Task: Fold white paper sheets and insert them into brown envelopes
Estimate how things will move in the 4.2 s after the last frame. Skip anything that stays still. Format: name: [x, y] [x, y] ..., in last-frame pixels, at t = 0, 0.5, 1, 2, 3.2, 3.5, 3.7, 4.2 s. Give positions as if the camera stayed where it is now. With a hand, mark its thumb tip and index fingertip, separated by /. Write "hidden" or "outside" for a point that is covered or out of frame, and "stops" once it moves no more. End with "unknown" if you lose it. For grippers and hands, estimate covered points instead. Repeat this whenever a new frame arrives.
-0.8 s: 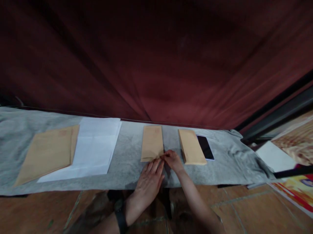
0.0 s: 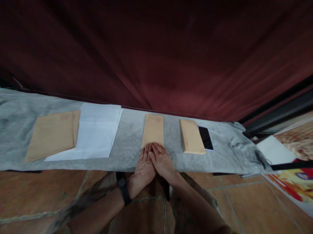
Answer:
left hand: [154, 162]/[157, 148] [152, 164]/[152, 148] [152, 164]/[151, 148] [152, 163]/[154, 149] [152, 161]/[148, 146] [152, 160]/[147, 146] [153, 161]/[146, 146] [147, 159]/[151, 147]
right hand: [153, 151]/[151, 145] [153, 159]/[155, 147] [155, 159]/[161, 148] [153, 160]/[158, 148] [153, 157]/[161, 146] [154, 157]/[162, 146] [155, 156]/[162, 146] [149, 158]/[152, 148]

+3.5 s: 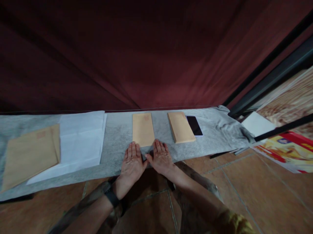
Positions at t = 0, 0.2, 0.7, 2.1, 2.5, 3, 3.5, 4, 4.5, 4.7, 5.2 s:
right hand: [146, 155]/[154, 143] [147, 153]/[154, 142] [141, 157]/[143, 146] [150, 152]/[151, 144] [154, 151]/[153, 144] [150, 151]/[147, 143] [146, 155]/[144, 146] [150, 152]/[152, 143] [155, 142]/[155, 141] [154, 142]/[154, 141] [152, 141]/[152, 142]

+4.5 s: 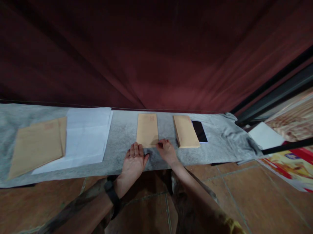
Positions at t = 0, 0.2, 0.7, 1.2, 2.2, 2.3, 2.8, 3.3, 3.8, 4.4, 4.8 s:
small brown envelope: [147, 130] [147, 129] [147, 129] [148, 124] [149, 130] stops
left hand: [146, 154]/[141, 146] [146, 154]/[140, 146] [146, 155]/[141, 146] [140, 140]/[133, 132] [141, 143]/[139, 135] [141, 143]/[139, 135] [140, 143]/[138, 135] [140, 143]/[138, 137] [149, 153]/[152, 147] [145, 157]/[150, 147] [145, 158]/[146, 145]
right hand: [158, 144]/[159, 143] [158, 144]/[157, 143] [155, 142]/[155, 143] [156, 139]/[157, 139] [158, 142]/[158, 142] [158, 142]/[160, 141] [140, 154]/[142, 143] [146, 156]/[150, 143] [152, 155]/[152, 143] [149, 157]/[150, 145] [147, 158]/[152, 146]

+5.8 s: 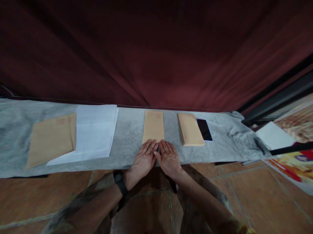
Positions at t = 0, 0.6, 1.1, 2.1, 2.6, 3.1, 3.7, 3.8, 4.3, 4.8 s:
left hand: [154, 154]/[157, 144] [153, 155]/[156, 145] [153, 154]/[156, 144] [151, 153]/[153, 140] [152, 153]/[148, 141] [153, 153]/[155, 143] [152, 152]/[155, 143] [152, 153]/[155, 142] [153, 152]/[150, 140] [154, 153]/[156, 142]

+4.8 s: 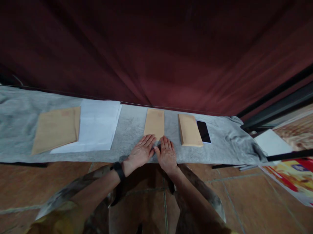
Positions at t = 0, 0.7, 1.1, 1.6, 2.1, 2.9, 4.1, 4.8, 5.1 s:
left hand: [154, 150]/[156, 140] [153, 151]/[157, 140] [154, 150]/[155, 140] [154, 149]/[149, 137] [152, 149]/[146, 137] [149, 150]/[152, 140] [155, 149]/[156, 140] [150, 149]/[152, 139] [151, 147]/[148, 138]
right hand: [156, 147]/[162, 139] [154, 148]/[157, 138] [156, 148]/[159, 139] [159, 148]/[162, 139] [156, 148]/[158, 137] [151, 148]/[154, 139] [159, 146]/[160, 139] stops

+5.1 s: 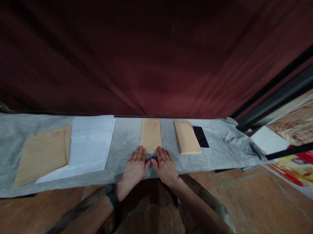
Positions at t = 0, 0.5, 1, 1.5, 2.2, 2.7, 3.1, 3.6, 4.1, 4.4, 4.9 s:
left hand: [149, 160]/[145, 151] [143, 154]/[144, 152] [143, 151]/[142, 147] [143, 151]/[140, 144] [146, 147]/[142, 142] [149, 150]/[147, 148] [151, 150]/[149, 150] [149, 151]/[148, 150] [149, 149]/[147, 148] [149, 149]/[147, 147] [151, 149]/[150, 147]
right hand: [153, 160]/[155, 150] [159, 154]/[158, 152] [159, 150]/[161, 147] unknown

